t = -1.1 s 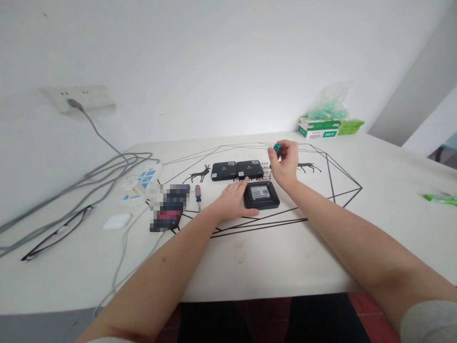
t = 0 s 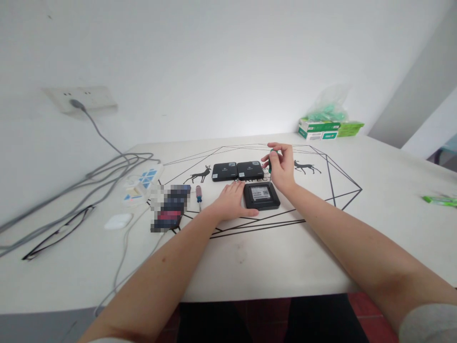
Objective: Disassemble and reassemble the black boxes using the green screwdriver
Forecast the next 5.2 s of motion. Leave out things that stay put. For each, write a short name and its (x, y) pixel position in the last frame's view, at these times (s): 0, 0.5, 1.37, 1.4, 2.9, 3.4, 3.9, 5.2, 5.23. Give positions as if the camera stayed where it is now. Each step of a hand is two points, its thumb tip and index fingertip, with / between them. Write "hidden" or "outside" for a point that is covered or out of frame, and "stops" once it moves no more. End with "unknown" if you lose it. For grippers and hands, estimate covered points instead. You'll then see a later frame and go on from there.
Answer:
green screwdriver: (271, 164) (270, 166) (271, 164) (270, 164) (292, 195) (304, 194) (317, 192) stops
black box: (261, 195) (261, 195) (261, 196) (261, 196) (261, 195) (259, 195) (244, 182) (270, 189) (271, 189)
right hand: (273, 152)/(274, 151) (275, 154)/(267, 151) (262, 157)/(270, 153) (265, 156)/(270, 153) (283, 184)/(282, 177) (254, 177)/(266, 185) (232, 181)/(246, 165) (275, 203)/(262, 183) (276, 201)/(264, 183)

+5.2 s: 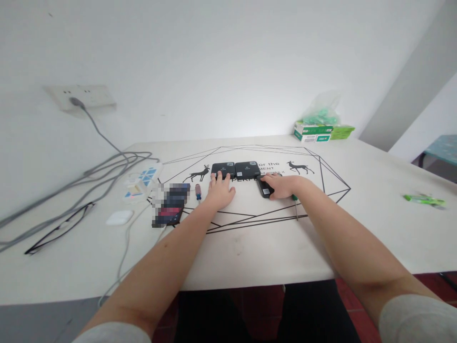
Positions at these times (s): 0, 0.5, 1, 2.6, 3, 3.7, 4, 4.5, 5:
black box: (267, 188) (273, 169) (270, 167) stops
left hand: (233, 188)/(228, 174) (234, 188)/(228, 174) (234, 184)/(230, 172) (230, 180)/(230, 167) (229, 180)/(227, 168) (236, 179)/(233, 164) (235, 176)/(233, 163) (236, 178)/(232, 162) (236, 181)/(229, 165)
right hand: (272, 199)/(260, 182) (272, 179)/(264, 168) (267, 176)/(262, 167) (271, 177)/(261, 168) (272, 173)/(266, 169) (271, 173)/(266, 169) (272, 173)/(266, 170) (272, 173)/(266, 171) (268, 175)/(266, 172)

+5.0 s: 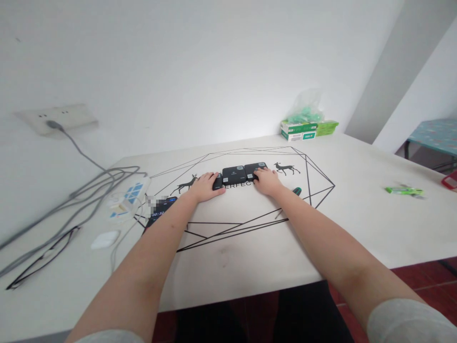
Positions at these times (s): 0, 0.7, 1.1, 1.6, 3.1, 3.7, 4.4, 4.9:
green screwdriver: (295, 193) (295, 193) (295, 193) (295, 193) (295, 193) (288, 201) (248, 166) (229, 176)
black box: (215, 181) (220, 202) (245, 202) (246, 193) (244, 202) (247, 203) stops
left hand: (225, 189)/(218, 173) (239, 210)/(227, 190) (269, 209)/(252, 188) (255, 200)/(245, 181) (244, 222)/(231, 190) (249, 221)/(234, 190) (251, 220)/(235, 189) (249, 223)/(235, 189)
right hand: (256, 180)/(254, 176) (253, 182)/(253, 175) (243, 181)/(242, 182) (239, 170)/(237, 181) (247, 202)/(246, 181) (280, 196)/(286, 189) (250, 144)/(258, 147) (225, 163)/(229, 157)

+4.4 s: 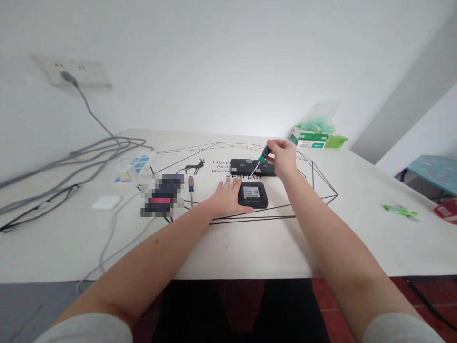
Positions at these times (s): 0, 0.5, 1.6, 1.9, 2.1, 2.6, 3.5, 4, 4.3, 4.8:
green screwdriver: (262, 158) (239, 163) (246, 168) stops
left hand: (254, 211)/(241, 180) (252, 214)/(241, 180) (248, 219)/(239, 183) stops
right hand: (268, 137)/(274, 143) (241, 151)/(245, 146) (248, 155)/(243, 155) unknown

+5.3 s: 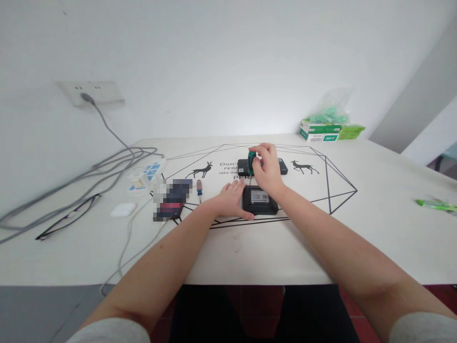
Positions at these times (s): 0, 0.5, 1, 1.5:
left hand: (256, 221)/(246, 183) (255, 221)/(247, 183) (256, 221)/(247, 184) (244, 186)/(245, 189)
right hand: (257, 159)/(249, 152) (243, 164)/(247, 151) (246, 161)/(250, 148) (251, 156)/(259, 143)

